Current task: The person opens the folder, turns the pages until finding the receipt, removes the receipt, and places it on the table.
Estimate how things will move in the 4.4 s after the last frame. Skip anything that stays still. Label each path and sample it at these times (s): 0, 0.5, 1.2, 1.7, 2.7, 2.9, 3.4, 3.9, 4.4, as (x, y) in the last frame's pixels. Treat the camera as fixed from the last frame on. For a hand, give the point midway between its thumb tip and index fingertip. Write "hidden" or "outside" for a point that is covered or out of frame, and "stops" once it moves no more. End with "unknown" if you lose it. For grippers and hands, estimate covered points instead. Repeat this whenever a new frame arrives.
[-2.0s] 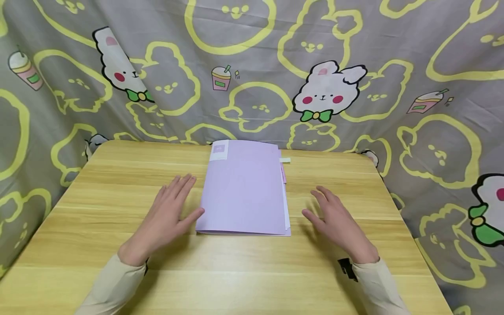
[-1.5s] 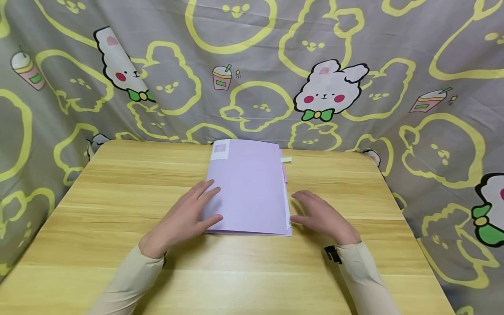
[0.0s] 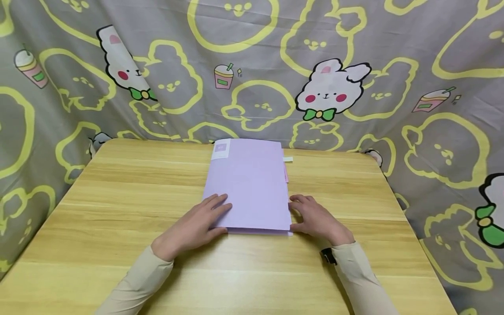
lilac folder: (247, 184) (248, 183) (246, 178) (240, 175) (222, 176) (219, 176) (213, 176) (207, 176) (204, 177)
left hand: (229, 219) (228, 215) (221, 207) (212, 197) (184, 182) (177, 179) (156, 175) (134, 175) (123, 170)

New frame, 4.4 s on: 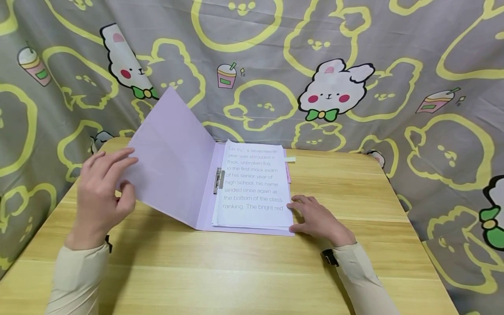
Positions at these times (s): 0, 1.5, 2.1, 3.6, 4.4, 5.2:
left hand: (125, 169) (170, 195) (191, 204) (191, 204) unknown
right hand: (290, 218) (290, 218) (290, 218) (290, 174) (285, 173) (286, 173)

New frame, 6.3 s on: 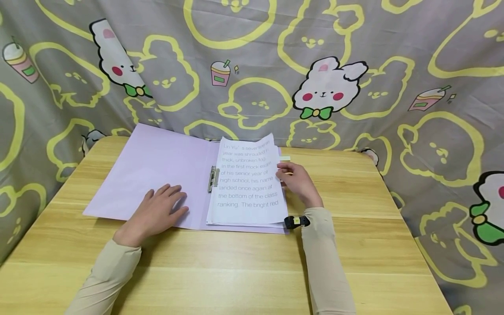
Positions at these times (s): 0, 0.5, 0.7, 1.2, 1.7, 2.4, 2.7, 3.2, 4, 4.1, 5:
white sheet with large print: (247, 179) (245, 180) (244, 179) (239, 179) (228, 176) (209, 180) (200, 177) (195, 177) stops
right hand: (277, 170) (266, 168) (263, 168) (250, 170) (233, 178) (220, 189) (214, 194) (210, 201) (209, 208) (209, 209) (230, 189)

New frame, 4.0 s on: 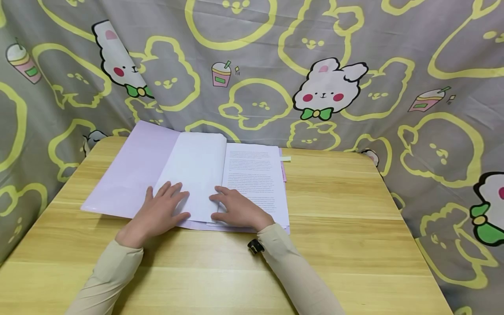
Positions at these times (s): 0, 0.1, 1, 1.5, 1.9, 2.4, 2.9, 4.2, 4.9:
right hand: (209, 208) (209, 209) (230, 189) (255, 173) (270, 168) (277, 169) (274, 171) (278, 168) (275, 162)

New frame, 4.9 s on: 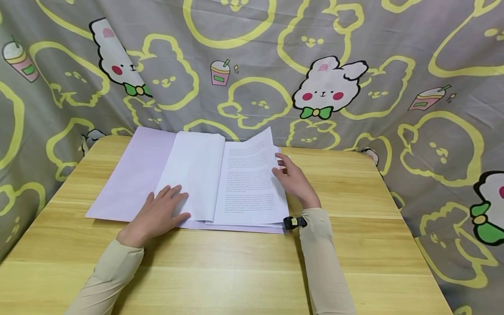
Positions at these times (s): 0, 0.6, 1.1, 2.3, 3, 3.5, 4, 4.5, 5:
white sheet with small print: (250, 180) (248, 180) (248, 180) (245, 178) (238, 178) (231, 178) (227, 178) (222, 177) (215, 177)
right hand: (274, 161) (267, 165) (261, 169) (243, 178) (239, 181) (235, 184) (232, 186) (229, 189) (223, 193)

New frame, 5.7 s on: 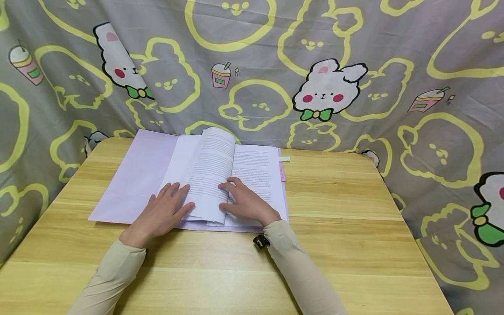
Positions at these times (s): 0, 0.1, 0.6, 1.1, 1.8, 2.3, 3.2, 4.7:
white sheet with small print: (210, 175) (209, 175) (202, 174) (199, 174) (202, 175) (196, 174) (188, 176) (188, 179)
left hand: (190, 196) (190, 195) (189, 192) (188, 190) (186, 188) (185, 189) (192, 202) (192, 206)
right hand: (219, 197) (218, 198) (211, 204) (208, 205) (211, 190) (205, 206) (208, 206) (261, 167)

